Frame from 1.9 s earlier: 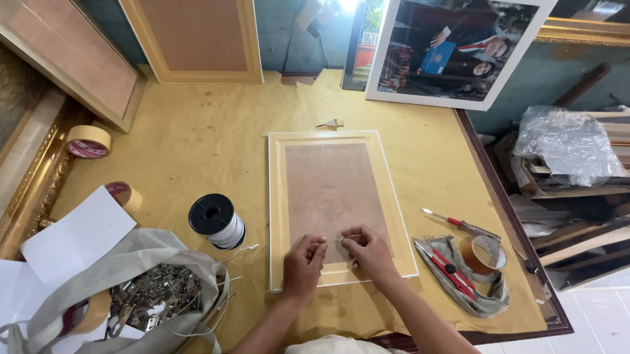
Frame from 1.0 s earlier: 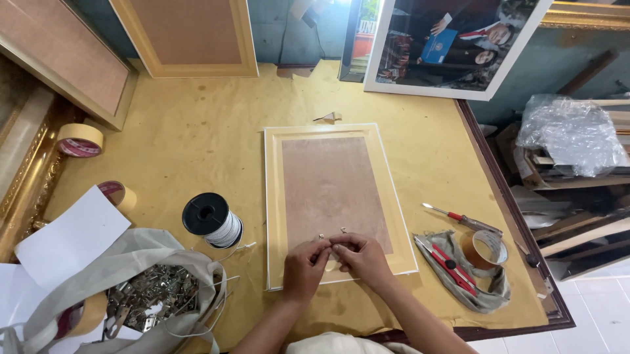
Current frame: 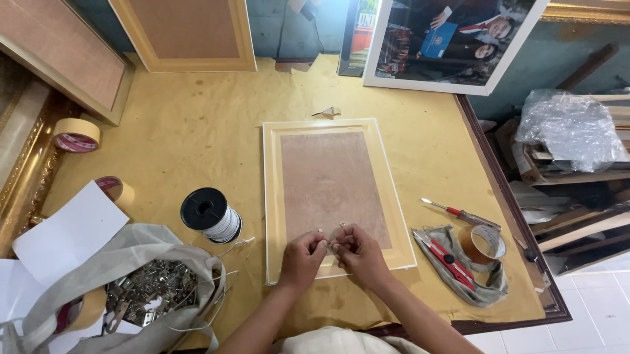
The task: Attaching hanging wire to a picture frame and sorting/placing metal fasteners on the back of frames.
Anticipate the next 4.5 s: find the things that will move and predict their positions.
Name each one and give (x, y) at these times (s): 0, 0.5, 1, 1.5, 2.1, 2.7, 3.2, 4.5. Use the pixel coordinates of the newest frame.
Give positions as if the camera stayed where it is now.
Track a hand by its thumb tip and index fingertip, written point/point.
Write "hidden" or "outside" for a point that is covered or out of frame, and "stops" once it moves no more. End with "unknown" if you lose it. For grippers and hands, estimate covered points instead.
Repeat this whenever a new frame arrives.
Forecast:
small metal hanger clip: (330, 245) (325, 237) (319, 238) (324, 243) (324, 247) (321, 238) (325, 244) (329, 244)
small metal hanger ring: hidden hidden (333, 246) (337, 239) (343, 230) (333, 238) hidden hidden
left hand: (323, 243)/(326, 247) (320, 240)/(323, 238) (312, 242)/(314, 232) (318, 246)/(320, 239) (322, 250)/(327, 233) (323, 241)/(319, 236) stops
right hand: (332, 245)/(341, 244) (336, 242)/(335, 230) (342, 238)/(339, 231) (334, 247)/(329, 237) (347, 233)/(344, 230) (335, 242)/(332, 237) stops

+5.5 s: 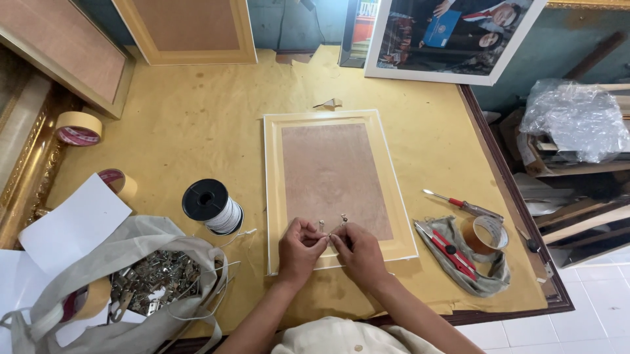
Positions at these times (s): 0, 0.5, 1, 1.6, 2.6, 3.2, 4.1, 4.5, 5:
left hand: (327, 238)/(314, 230) (326, 236)/(319, 229) (324, 231)/(325, 232) (324, 234)/(325, 231) (314, 227)/(314, 230) stops

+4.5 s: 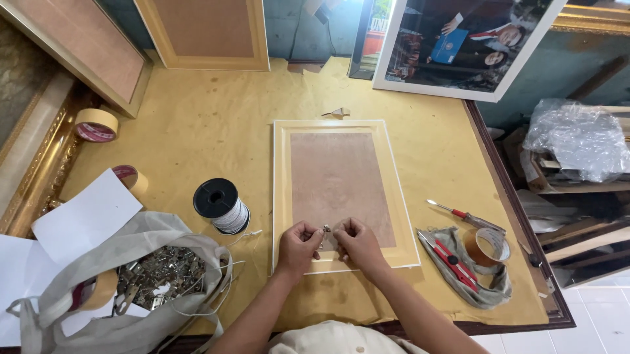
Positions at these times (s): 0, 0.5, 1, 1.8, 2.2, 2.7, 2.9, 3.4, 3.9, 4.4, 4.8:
right hand: (334, 231)/(339, 234) (339, 236)/(336, 228) (335, 237)/(335, 226) (327, 244)/(331, 241) (322, 236)/(328, 237) (338, 231)/(336, 222) (337, 232)/(334, 224) (338, 234)/(334, 231) (344, 231)/(339, 227) (338, 236)/(337, 230) (354, 230)/(352, 223)

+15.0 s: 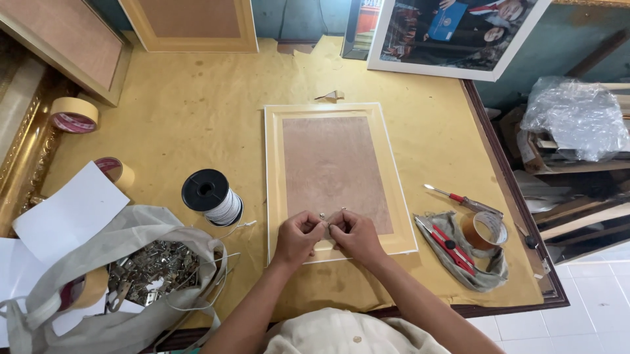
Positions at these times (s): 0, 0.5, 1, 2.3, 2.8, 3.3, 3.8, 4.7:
small metal hanger clip: (327, 224) (325, 223) (326, 224) (327, 229) (330, 228) (330, 230) (327, 228) (314, 226)
left hand: (322, 226)/(323, 227) (323, 223)/(323, 225) (323, 224)/(324, 225) (323, 227)/(323, 230) (327, 229)/(326, 227) (330, 235)/(327, 230) (322, 228)/(323, 232) (307, 216)/(313, 211)

